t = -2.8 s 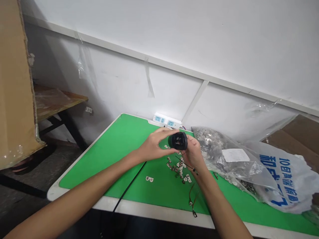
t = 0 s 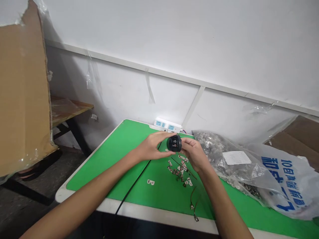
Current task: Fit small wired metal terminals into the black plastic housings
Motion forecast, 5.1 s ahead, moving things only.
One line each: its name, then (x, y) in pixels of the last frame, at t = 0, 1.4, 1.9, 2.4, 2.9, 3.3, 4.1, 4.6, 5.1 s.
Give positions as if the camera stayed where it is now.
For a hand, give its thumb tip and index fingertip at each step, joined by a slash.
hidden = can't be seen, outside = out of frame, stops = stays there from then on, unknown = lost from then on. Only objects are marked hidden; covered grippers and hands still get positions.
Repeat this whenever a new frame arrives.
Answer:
metal terminal with red wire: hidden hidden (176, 152) (176, 148) (175, 147) (174, 147) (180, 139) (177, 141) (174, 143)
left hand: (173, 154)/(179, 134) (172, 155)/(178, 136) (171, 153)/(177, 137) (174, 152)/(172, 135) (174, 151)/(171, 134) (173, 152)/(173, 135) (171, 153)/(172, 137) (171, 154)/(175, 140) (173, 151)/(171, 136)
right hand: (176, 141)/(176, 144) (175, 143)/(176, 145) (174, 143)/(174, 145) (177, 137)/(182, 129) (180, 140)/(181, 133) (178, 142)/(177, 143) (175, 140)/(179, 132) (175, 139)/(173, 134) (181, 139)/(184, 132)

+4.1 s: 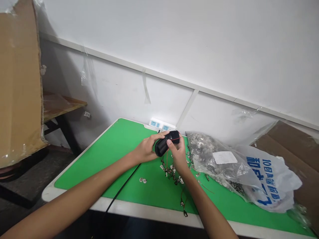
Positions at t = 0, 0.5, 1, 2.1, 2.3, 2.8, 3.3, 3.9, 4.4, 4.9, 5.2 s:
black plastic housing: (166, 143) (168, 145) (167, 141) (167, 144) (167, 145) (166, 142) (170, 149) (165, 140) (156, 139) (158, 144) (158, 145)
metal terminal with red wire: (174, 139) (171, 141) (168, 143) (172, 137) (170, 136) (169, 140) hidden hidden hidden hidden hidden
metal terminal with thin wire: hidden hidden hidden hidden hidden hidden hidden hidden hidden (164, 161) (172, 149)
left hand: (165, 152)/(166, 137) (165, 153)/(168, 140) (167, 151)/(165, 136) (166, 154)/(166, 138) (165, 154)/(166, 140) (166, 151)/(165, 136) (168, 154)/(177, 139) (169, 151)/(169, 134) (163, 130)/(159, 133) (159, 133)/(160, 134) (157, 133)/(159, 135)
right hand: (169, 140)/(173, 133) (169, 139)/(167, 134) (174, 139)/(177, 132) (168, 139)/(166, 137) (168, 140)/(166, 138) (177, 137)/(175, 138) (170, 140)/(168, 143) (165, 145)/(161, 146) (171, 140)/(170, 142) (162, 163)/(162, 163) (169, 151)/(170, 152)

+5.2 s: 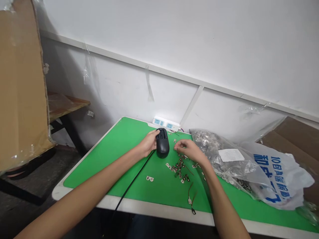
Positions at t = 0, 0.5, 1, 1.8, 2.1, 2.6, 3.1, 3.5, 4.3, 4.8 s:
black plastic housing: (162, 143) (160, 146) (162, 149) (161, 158) (162, 157) (162, 159) (163, 160) (165, 155) (164, 157) (170, 152)
metal terminal with thin wire: (177, 147) (174, 155) (177, 144) (171, 141) (168, 142) (168, 143) (168, 143) (174, 140) hidden hidden
left hand: (161, 131)/(164, 132) (163, 134)/(165, 135) (163, 134)/(166, 136) (166, 141)/(167, 144) (165, 141)/(166, 143) (167, 140)/(167, 145) (169, 142)/(167, 147) (169, 138)/(170, 143) (171, 140)/(170, 146) (172, 144)/(179, 139)
right hand: (174, 148)/(175, 150) (173, 156)/(176, 153) (177, 147)/(178, 145) (174, 141)/(174, 139) (170, 143)/(168, 144) (170, 144)/(168, 145) (170, 144)/(168, 145) (177, 139)/(173, 142) (177, 139)/(177, 150) (176, 147)/(175, 148)

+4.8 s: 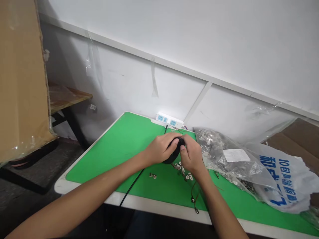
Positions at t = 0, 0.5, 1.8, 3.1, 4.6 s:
black plastic housing: (174, 149) (174, 151) (173, 153) (182, 122) (184, 125)
left hand: (177, 141)/(184, 137) (177, 145)/(183, 138) (177, 147)/(183, 141) (175, 131)/(174, 128) (180, 138)/(181, 134)
right hand: (180, 145)/(179, 146) (180, 146)/(180, 148) (180, 147)/(181, 152) (185, 138)/(182, 143) (179, 142)/(176, 136)

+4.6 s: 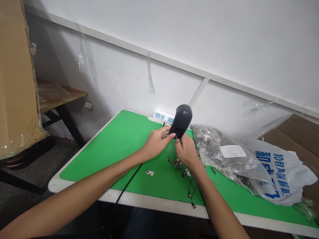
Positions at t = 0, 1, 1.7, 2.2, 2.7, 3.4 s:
black plastic housing: (181, 121) (178, 122) (181, 132) (181, 132) (143, 164) outside
left hand: (177, 135)/(178, 131) (179, 135)/(179, 131) (176, 133)/(178, 136) (178, 131)/(174, 141) (145, 185)/(136, 157) outside
right hand: (177, 139)/(173, 133) (179, 136)/(174, 138) (190, 125)/(186, 125) (191, 124)/(184, 128) (182, 142)/(187, 126) (168, 145)/(179, 130)

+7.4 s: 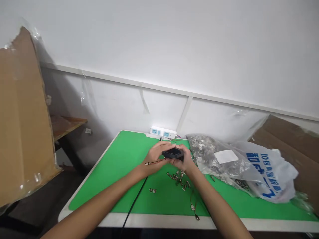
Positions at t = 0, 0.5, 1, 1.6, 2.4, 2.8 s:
black plastic housing: (173, 154) (180, 165) (174, 152) (163, 138) (163, 147) (162, 146)
metal terminal with red wire: (152, 162) (163, 184) (158, 169) (150, 149) hidden hidden
metal terminal with thin wire: hidden hidden hidden (184, 167) (177, 172) (176, 159)
left hand: (174, 160)/(177, 145) (173, 163)/(182, 155) (171, 154)/(174, 147) (163, 140)/(162, 135) (165, 143)/(164, 141) (165, 143)/(165, 140)
right hand: (177, 145)/(172, 148) (177, 151)/(172, 152) (179, 144)/(176, 149) (186, 167)/(184, 166) (179, 175)/(179, 176) (176, 159)/(176, 161)

